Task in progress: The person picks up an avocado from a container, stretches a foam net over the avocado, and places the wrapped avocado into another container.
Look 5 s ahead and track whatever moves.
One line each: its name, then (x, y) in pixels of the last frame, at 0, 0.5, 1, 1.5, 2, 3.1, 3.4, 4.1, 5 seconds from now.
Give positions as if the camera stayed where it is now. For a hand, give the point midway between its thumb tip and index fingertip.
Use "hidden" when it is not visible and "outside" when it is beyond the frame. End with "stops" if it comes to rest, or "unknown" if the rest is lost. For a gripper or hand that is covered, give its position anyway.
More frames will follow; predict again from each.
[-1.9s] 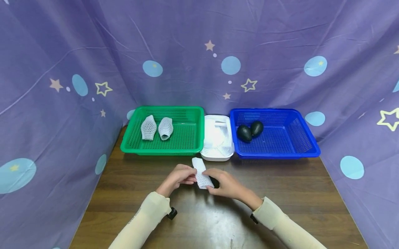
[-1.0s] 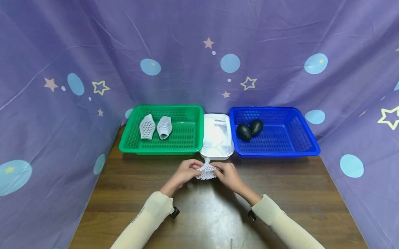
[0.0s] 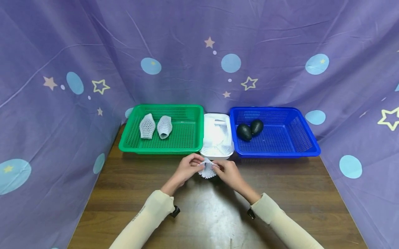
dark green avocado: (215, 178) (215, 178) (215, 178) (215, 178) (215, 178) (219, 173) (219, 174) (223, 174) (225, 168)
left hand: (199, 164) (201, 164) (197, 164) (191, 160) (187, 164) (197, 164) (199, 169) (204, 170) (204, 171)
right hand: (207, 166) (209, 161) (210, 161) (207, 167) (207, 167) (209, 174) (211, 174) (216, 174) (220, 168)

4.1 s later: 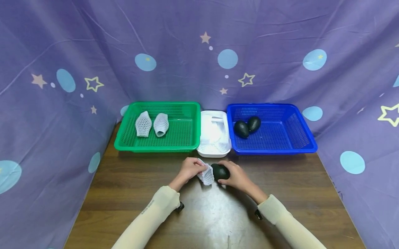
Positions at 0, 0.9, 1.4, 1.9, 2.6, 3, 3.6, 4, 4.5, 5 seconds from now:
white foam net sleeve: (206, 174) (208, 172) (209, 170) (206, 168) (204, 165) (203, 165) (199, 161) (200, 160) stops
dark green avocado: (220, 172) (222, 167) (224, 164) (219, 173) (217, 173) (217, 174) (218, 174) (218, 173) (218, 168) (214, 167)
left hand: (201, 168) (201, 169) (202, 166) (202, 165) (202, 166) (202, 166) (207, 172) (210, 173) (203, 170) (204, 164)
right hand: (214, 172) (217, 166) (220, 164) (215, 172) (213, 173) (211, 173) (210, 174) (210, 172) (212, 168) (212, 167)

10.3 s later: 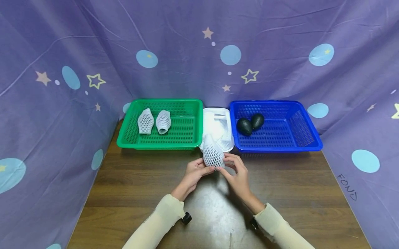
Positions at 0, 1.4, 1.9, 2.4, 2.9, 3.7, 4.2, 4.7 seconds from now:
white foam net sleeve: (213, 152) (218, 146) (211, 143) (201, 136) (200, 137) (209, 141) stops
dark green avocado: (213, 156) (217, 149) (211, 145) (201, 138) (200, 140) (209, 144) (208, 143) (205, 142)
left hand: (208, 163) (205, 152) (206, 150) (195, 143) (196, 144) (202, 146) (200, 146) (198, 144)
right hand: (216, 164) (218, 160) (213, 164) (224, 157) (226, 153) (241, 121) (248, 110) (255, 108)

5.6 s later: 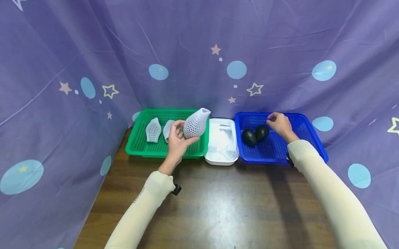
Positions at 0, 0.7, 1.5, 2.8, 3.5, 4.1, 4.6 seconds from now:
white foam net sleeve: (196, 123) (190, 111) (188, 116) (193, 122) (194, 124) stops
dark green avocado: (195, 126) (190, 116) (188, 119) (193, 124) (194, 127) stops
left hand: (187, 130) (182, 120) (186, 123) (189, 129) (189, 133) stops
right hand: (263, 120) (262, 121) (262, 124) (264, 127) (262, 129) (258, 130) (258, 131)

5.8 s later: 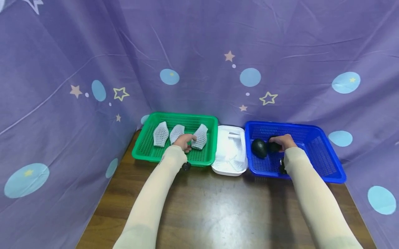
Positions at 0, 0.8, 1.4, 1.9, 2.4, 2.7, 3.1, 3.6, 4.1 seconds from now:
dark green avocado: (273, 146) (283, 135) (277, 134) (262, 149) (241, 174) (234, 190) (231, 200) (230, 205) (229, 206)
left hand: (189, 139) (195, 133) (208, 132) (215, 133) (221, 138) (223, 140) (228, 140) (233, 143) (237, 142)
right hand: (271, 141) (279, 132) (274, 130) (256, 145) (234, 173) (228, 189) (225, 200) (224, 203) (222, 204)

